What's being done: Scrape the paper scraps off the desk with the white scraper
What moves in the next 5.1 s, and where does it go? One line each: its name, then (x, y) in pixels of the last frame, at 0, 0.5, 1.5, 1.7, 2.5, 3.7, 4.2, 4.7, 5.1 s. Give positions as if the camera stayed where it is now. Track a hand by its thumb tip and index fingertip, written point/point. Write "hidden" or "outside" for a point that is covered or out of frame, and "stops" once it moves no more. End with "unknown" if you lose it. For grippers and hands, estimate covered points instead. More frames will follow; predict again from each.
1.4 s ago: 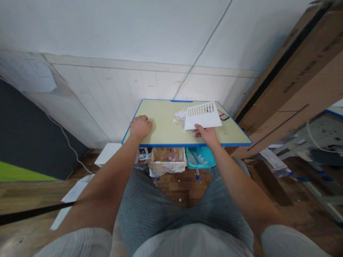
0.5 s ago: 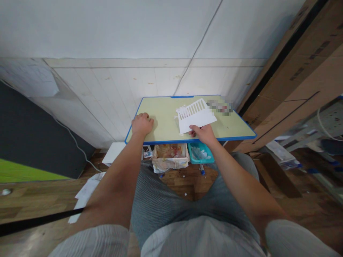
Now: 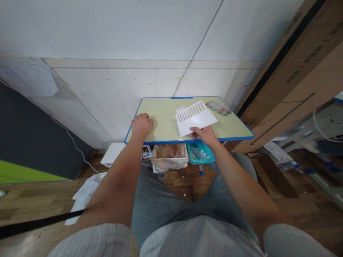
white slotted plastic scraper: (195, 119) (206, 110) (206, 109) (206, 108) (211, 110) (214, 109) stops
left hand: (151, 120)/(148, 118) (150, 120)/(149, 119) (169, 139)/(171, 142) (176, 151)/(177, 158) (169, 160)/(170, 160) (183, 150)/(187, 151) unknown
right hand: (189, 129)/(192, 130) (196, 118)/(198, 119) (196, 116)/(197, 118) (197, 117)/(198, 119) (202, 122)/(205, 122) (206, 120)/(209, 117) stops

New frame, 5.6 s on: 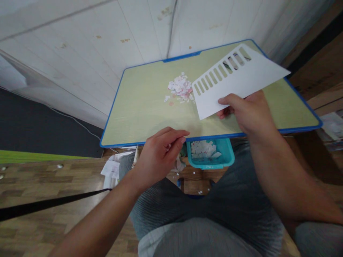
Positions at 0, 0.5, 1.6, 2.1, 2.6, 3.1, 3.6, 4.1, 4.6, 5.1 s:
white slotted plastic scraper: (234, 80) (257, 98) (235, 113) stops
left hand: (182, 139)/(189, 138) (143, 153)/(138, 156) (143, 164)/(143, 155) (142, 159)/(142, 153) (140, 158)/(140, 153) (140, 157)/(141, 153) (144, 157)/(147, 154) (144, 160)/(147, 160) (145, 162)/(147, 161) (145, 159)/(148, 161)
right hand: (219, 102)/(225, 99) (249, 105)/(260, 119) (169, 156)/(170, 155) (170, 156)/(172, 155) (169, 155)/(172, 155) (166, 161)/(170, 165) (202, 156)/(208, 162) (170, 160)/(172, 160) (170, 154)/(173, 154) (166, 157)/(166, 161)

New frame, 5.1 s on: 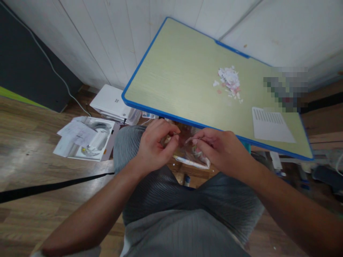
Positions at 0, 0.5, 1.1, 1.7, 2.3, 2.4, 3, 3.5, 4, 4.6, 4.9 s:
white slotted plastic scraper: (271, 125) (271, 125) (271, 125) (271, 125) (247, 131) (249, 132) (285, 100) (296, 17) (298, 56) (254, 68) (252, 73)
left hand: (177, 135)/(179, 138) (176, 133)/(179, 135) (182, 148)/(185, 150) (234, 112)/(234, 111) (245, 136)/(243, 134) (247, 136)/(245, 133) (266, 91)/(284, 95) (258, 28)/(246, 29) (219, 57)/(222, 56) (210, 49)/(205, 47) (211, 49)/(206, 44)
right hand: (195, 141)/(191, 145) (199, 138)/(195, 140) (205, 140)/(200, 143) (204, 136)/(201, 139) (263, 116)/(260, 111) (263, 115)/(258, 113) (307, 96)/(283, 100) (323, 44)/(289, 51) (251, 78)/(244, 95) (225, 89)/(233, 101) (224, 94)/(234, 108)

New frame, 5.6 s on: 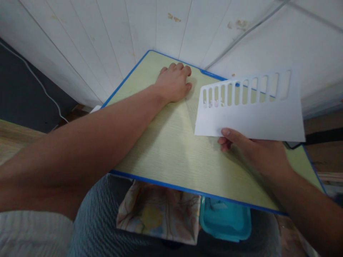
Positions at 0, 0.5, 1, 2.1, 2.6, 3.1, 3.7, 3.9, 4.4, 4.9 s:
white slotted plastic scraper: (249, 109) (250, 117) (271, 107) (266, 145) (288, 136) (269, 156) (265, 165) (259, 165) (256, 166) (255, 166)
right hand: (220, 130)/(224, 142) (218, 138)/(227, 154) (238, 128)/(249, 138) (213, 159)/(228, 163) (237, 145)/(242, 152) (232, 161)/(236, 174) (230, 172)/(236, 183) (226, 176)/(233, 188) (223, 172)/(228, 185) (222, 178)/(230, 189)

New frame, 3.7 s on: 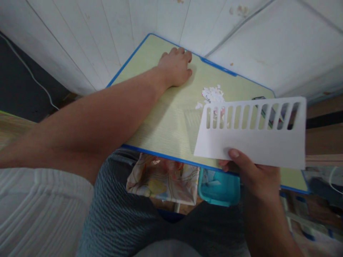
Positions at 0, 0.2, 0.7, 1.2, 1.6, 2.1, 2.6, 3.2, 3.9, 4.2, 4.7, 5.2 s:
white slotted plastic scraper: (252, 133) (248, 135) (246, 134) (244, 135) (277, 134) (272, 123) (254, 133) (269, 127) (266, 119) (264, 121) (253, 130) (244, 132)
right hand: (223, 147)/(227, 157) (219, 152)/(225, 162) (217, 147)/(221, 159) (217, 153)/(223, 163) (249, 140)/(259, 140) (244, 129)/(246, 134) (225, 147)/(229, 159) (245, 136)/(246, 145) (241, 127)/(240, 136) (240, 130)/(240, 139) (229, 144)/(231, 155) (225, 147)/(226, 159)

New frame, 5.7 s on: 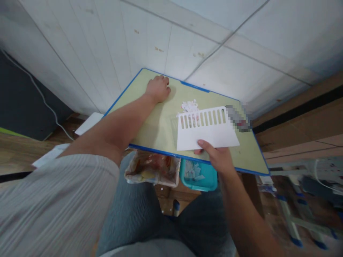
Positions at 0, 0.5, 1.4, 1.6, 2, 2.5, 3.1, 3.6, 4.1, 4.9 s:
white slotted plastic scraper: (206, 130) (203, 129) (196, 99) (193, 105) (197, 120) (198, 108) (200, 114) (199, 129) (198, 126) (232, 142)
small white paper scrap: hidden hidden (170, 120) (168, 130) (193, 149) (172, 130) (191, 143) (202, 152) (204, 152) hidden
left hand: (167, 89)/(168, 84) (161, 88)/(159, 84) (162, 90)/(165, 86) (162, 91)/(164, 86) (163, 89)/(164, 85) (163, 90)/(165, 86) (165, 90)/(166, 85) (165, 89)/(165, 85) (161, 90)/(161, 86) (162, 91)/(161, 88)
right hand: (195, 140)/(198, 150) (195, 139)/(196, 147) (183, 110)/(188, 124) (182, 118)/(189, 128) (199, 135)/(203, 138) (194, 123)/(199, 130) (196, 130)/(201, 134) (205, 141)/(209, 144) (204, 138)/(206, 142) (221, 148)/(224, 161)

